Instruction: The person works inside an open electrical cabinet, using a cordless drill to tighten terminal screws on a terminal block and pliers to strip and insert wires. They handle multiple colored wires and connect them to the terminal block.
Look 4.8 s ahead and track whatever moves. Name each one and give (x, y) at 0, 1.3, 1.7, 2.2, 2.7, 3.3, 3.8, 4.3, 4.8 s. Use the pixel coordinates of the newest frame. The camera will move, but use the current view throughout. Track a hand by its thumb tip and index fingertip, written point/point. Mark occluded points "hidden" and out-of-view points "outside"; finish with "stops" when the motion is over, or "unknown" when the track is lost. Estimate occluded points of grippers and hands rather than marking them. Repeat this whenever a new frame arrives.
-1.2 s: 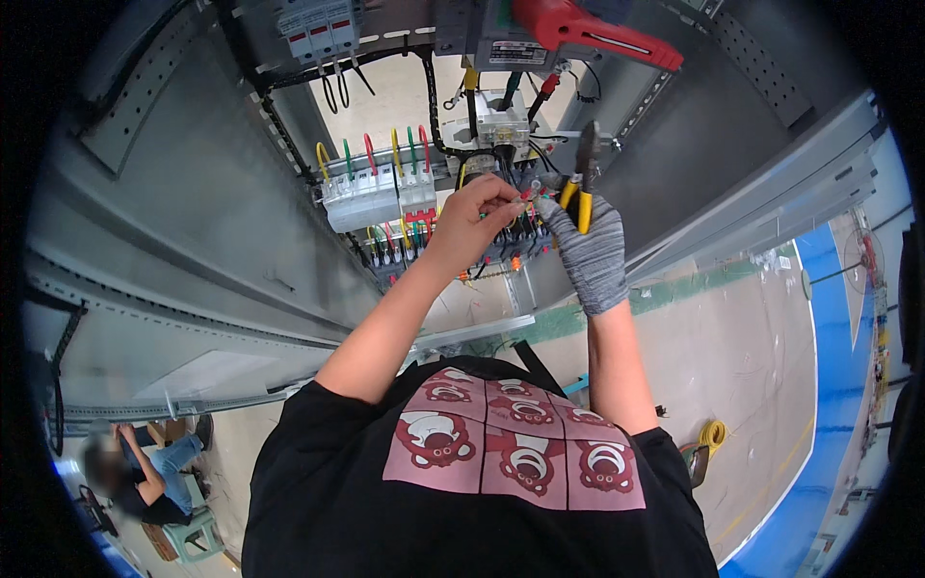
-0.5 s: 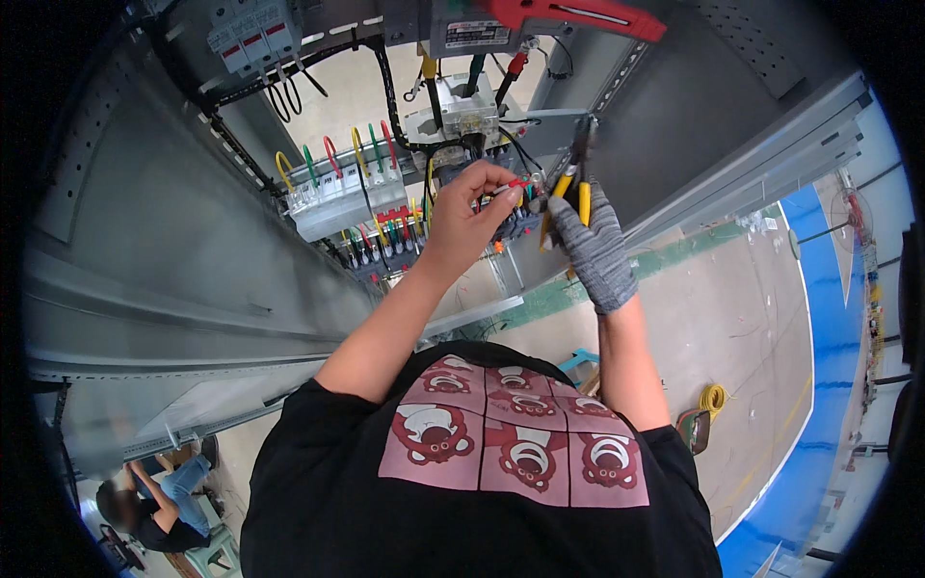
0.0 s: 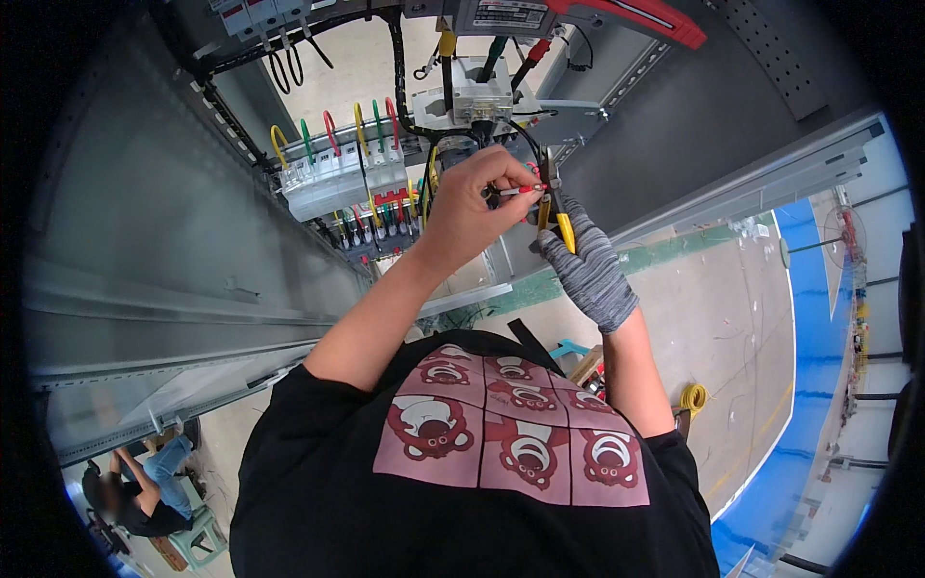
yellow-handled pliers: (552, 202) (559, 199) (586, 196) (569, 199) (558, 199) (556, 200) (580, 240) (588, 179) (567, 201)
wire with red sleeve and ring terminal: (520, 189) (539, 184) (544, 175) (536, 182) (527, 182) (529, 186) (500, 205) (494, 214) (509, 200)
black wire with red-sleeved end: (528, 139) (528, 139) (528, 139) (528, 139) (528, 139) (528, 139) (528, 139) (558, 131) (551, 153)
left hand: (530, 196)/(531, 189) (529, 190)/(529, 190) (530, 184)/(537, 178) (535, 189)/(533, 184) (531, 189)/(524, 185) (533, 193)/(523, 188) (485, 215)/(493, 199) (481, 214)/(491, 199) (491, 209)/(499, 197)
right hand: (542, 236)/(547, 199) (545, 213)/(557, 195) (565, 227)/(578, 200) (573, 228)/(583, 180) (563, 223)/(573, 184) (561, 223)/(570, 189) (544, 234)/(543, 224) (547, 168)/(547, 170) (521, 201)/(535, 183)

